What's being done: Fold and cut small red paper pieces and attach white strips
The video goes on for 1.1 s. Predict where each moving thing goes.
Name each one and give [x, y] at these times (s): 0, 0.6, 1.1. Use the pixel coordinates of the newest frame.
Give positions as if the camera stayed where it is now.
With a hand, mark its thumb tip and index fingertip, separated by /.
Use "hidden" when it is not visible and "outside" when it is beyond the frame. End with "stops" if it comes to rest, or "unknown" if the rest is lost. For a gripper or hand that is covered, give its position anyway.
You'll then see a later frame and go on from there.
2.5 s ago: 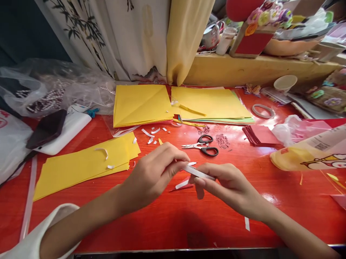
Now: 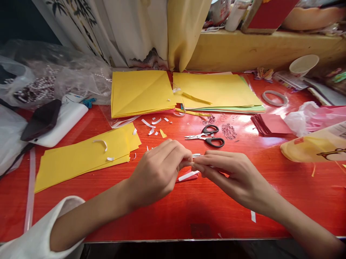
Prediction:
thin white tape roll: [200, 160] [201, 171] [229, 130]
left hand: [187, 161]/[189, 164] [190, 184]/[194, 173] [192, 172]/[194, 162]
right hand: [199, 168]/[191, 172] [198, 173]/[192, 181] [238, 127]/[227, 125]

